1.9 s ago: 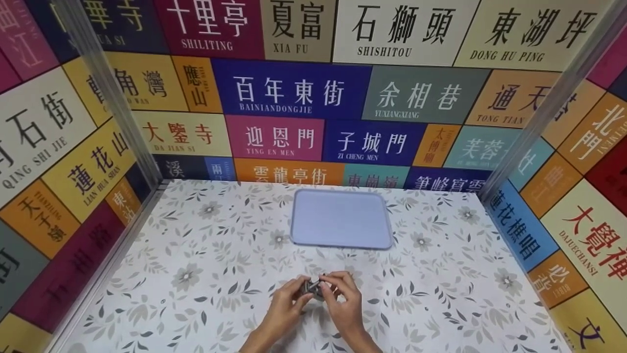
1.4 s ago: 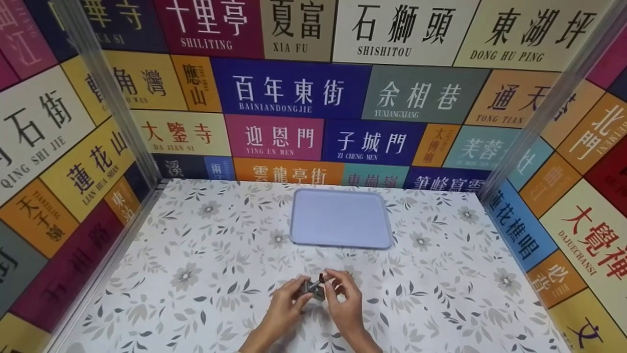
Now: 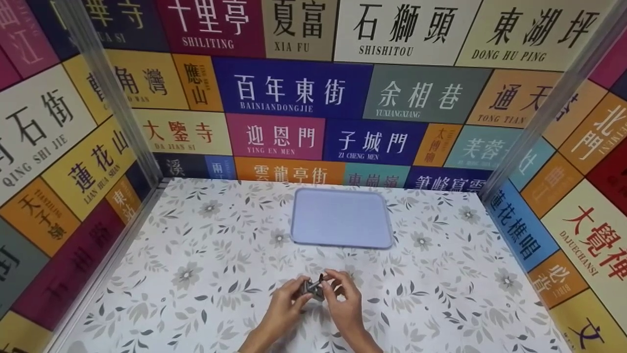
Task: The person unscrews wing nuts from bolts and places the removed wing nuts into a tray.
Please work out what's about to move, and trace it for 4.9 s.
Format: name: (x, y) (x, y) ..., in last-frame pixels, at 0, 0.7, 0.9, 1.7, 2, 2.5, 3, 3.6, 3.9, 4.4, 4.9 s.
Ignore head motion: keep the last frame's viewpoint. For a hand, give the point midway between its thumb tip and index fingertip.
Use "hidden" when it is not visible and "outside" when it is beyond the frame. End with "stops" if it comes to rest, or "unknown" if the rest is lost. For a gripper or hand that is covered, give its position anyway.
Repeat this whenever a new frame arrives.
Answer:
metal block with bolt: (315, 288) (315, 289) (313, 288) (314, 288) (315, 288) (317, 284) (319, 281) (319, 276) (314, 272) stops
black wing nut: (321, 277) (322, 280) (322, 280) (320, 277) (323, 276) (333, 267) (343, 254) (349, 235) stops
left hand: (319, 282) (319, 282) (319, 282) (318, 281) (320, 281) (321, 278) (323, 274) (320, 267) (315, 264) stops
right hand: (330, 272) (329, 275) (328, 275) (329, 276) (332, 275) (343, 264) (351, 250) (356, 232) stops

